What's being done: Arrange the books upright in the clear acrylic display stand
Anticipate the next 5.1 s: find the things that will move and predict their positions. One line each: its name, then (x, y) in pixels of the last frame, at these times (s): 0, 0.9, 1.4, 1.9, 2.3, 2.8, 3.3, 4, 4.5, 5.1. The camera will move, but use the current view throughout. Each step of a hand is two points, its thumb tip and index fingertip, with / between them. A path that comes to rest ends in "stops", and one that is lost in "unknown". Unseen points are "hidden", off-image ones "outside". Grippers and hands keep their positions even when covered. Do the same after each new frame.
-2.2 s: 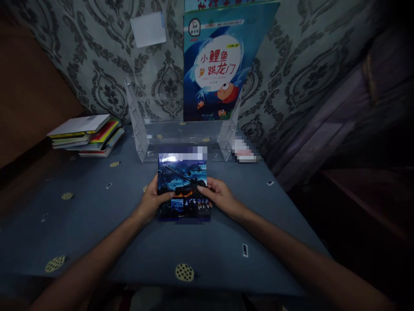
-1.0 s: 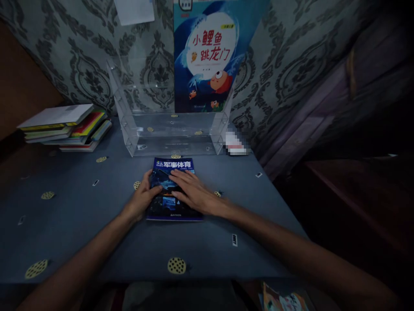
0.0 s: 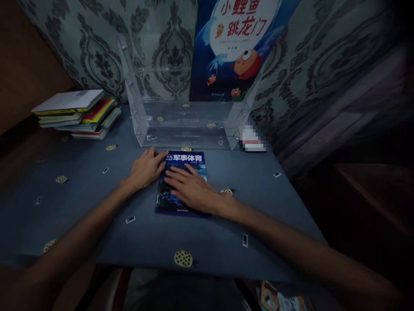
dark blue military book: (183, 181) (184, 184) (190, 188) (188, 180) (205, 166) (209, 169) (202, 166) (201, 163) (202, 157) (223, 106)
left hand: (164, 161)/(168, 152) (167, 163)/(172, 156) (172, 165)/(175, 166) (161, 160)/(171, 160) (159, 158)/(176, 154) (178, 173)/(190, 165) (179, 173)/(182, 175) (181, 171)/(179, 175) (182, 163)/(181, 164) (198, 117)/(191, 120)
right hand: (173, 189)/(164, 181) (191, 181)/(191, 165) (194, 177)/(191, 164) (200, 163)/(198, 156) (221, 168)/(218, 164) (226, 171)/(221, 158) (230, 163)/(220, 163) (226, 163)/(223, 164) (225, 158)/(225, 158) (251, 111)/(249, 109)

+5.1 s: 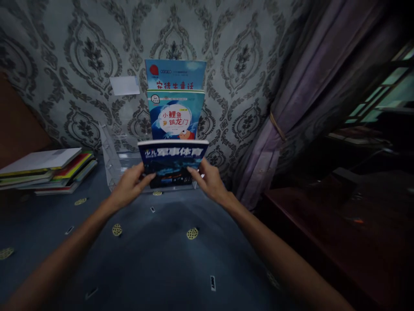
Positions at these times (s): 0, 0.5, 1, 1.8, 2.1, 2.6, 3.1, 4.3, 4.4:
dark blue military book: (172, 165) (176, 130) (177, 142) (176, 148) (176, 146) (176, 147) (177, 147) (180, 149) (180, 149)
left hand: (155, 174)/(153, 174) (161, 141)/(160, 131) unknown

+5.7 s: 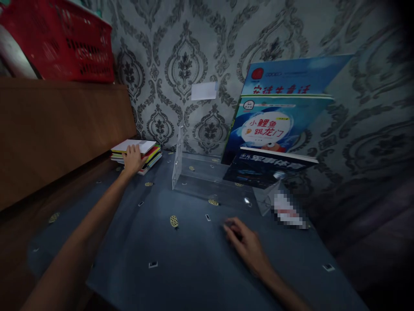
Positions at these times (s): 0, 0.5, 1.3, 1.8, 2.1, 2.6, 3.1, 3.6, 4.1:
thin white booklet: (134, 146) (134, 147) (134, 169) (136, 188) (152, 212) (191, 236) (196, 240) (195, 240) (199, 243)
left hand: (147, 155)/(140, 146) (141, 154)/(141, 154) (140, 182)/(143, 180) (143, 201)/(145, 200) (155, 234)/(161, 233) (202, 267)/(205, 262) (203, 244)/(201, 221) (201, 241)/(198, 220) (200, 241)/(195, 219)
right hand: (225, 225)/(224, 226) (222, 229)/(222, 236) (222, 231)/(222, 238) (223, 232)/(222, 239) (222, 233)/(221, 238) (215, 246)/(210, 241) (219, 241)/(206, 232) (207, 242)/(196, 226) (213, 242)/(214, 226)

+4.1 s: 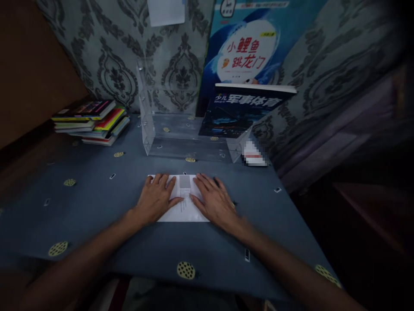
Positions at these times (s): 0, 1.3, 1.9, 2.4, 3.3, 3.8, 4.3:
left hand: (179, 196)/(173, 178) (136, 185)/(153, 177) (148, 185)/(151, 176) (149, 186)/(152, 176) (198, 228)/(212, 218) (184, 225)/(200, 212) (174, 228)/(198, 225)
right hand: (191, 194)/(192, 180) (152, 203)/(146, 197) (152, 187)/(151, 181) (185, 184)/(184, 179) (204, 182)/(199, 179) (204, 183)/(198, 179) (202, 187)/(195, 190)

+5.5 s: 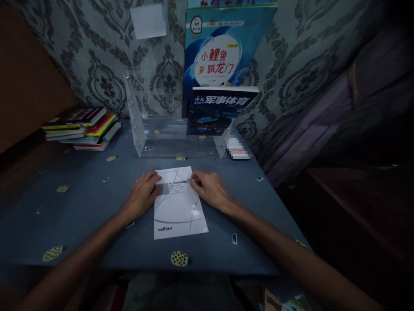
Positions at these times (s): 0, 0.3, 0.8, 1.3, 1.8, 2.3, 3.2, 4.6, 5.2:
thin white booklet: (179, 200) (178, 202) (178, 199) (178, 197) (177, 198) (178, 204) (177, 200) (180, 170) (181, 167)
left hand: (158, 184)/(161, 179) (159, 185)/(162, 180) (163, 185)/(167, 179) (190, 228)/(205, 224) (190, 234)/(202, 232) (163, 195)/(161, 179) (165, 186)/(168, 179) (170, 179)/(171, 172) (172, 179)/(168, 176)
right hand: (188, 181)/(187, 182) (161, 184)/(154, 174) (191, 175)/(181, 167) (187, 179)/(180, 168) (191, 199)/(185, 185) (189, 242)/(184, 203) (192, 212)/(188, 194) (205, 176)/(200, 172) (211, 175)/(204, 174)

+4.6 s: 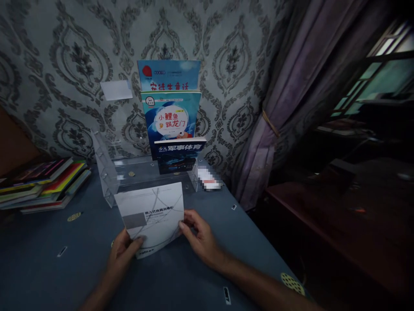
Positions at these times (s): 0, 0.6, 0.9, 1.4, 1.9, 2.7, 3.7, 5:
thin white booklet: (154, 219) (156, 214) (172, 198) (180, 149) (179, 146) (178, 153) (177, 150) (176, 150)
left hand: (144, 233)/(146, 221) (147, 231)/(144, 226) (158, 214)/(150, 221) (158, 161)/(159, 161) (158, 157)/(161, 157) (159, 162)/(159, 158) (159, 157)/(158, 153) (159, 159)/(160, 160)
right hand: (179, 222)/(175, 217) (185, 219)/(179, 219) (193, 202)/(190, 208) (199, 155)/(196, 156) (197, 151)/(195, 153) (195, 157)/(195, 156) (198, 156)/(191, 147) (194, 158)/(187, 148)

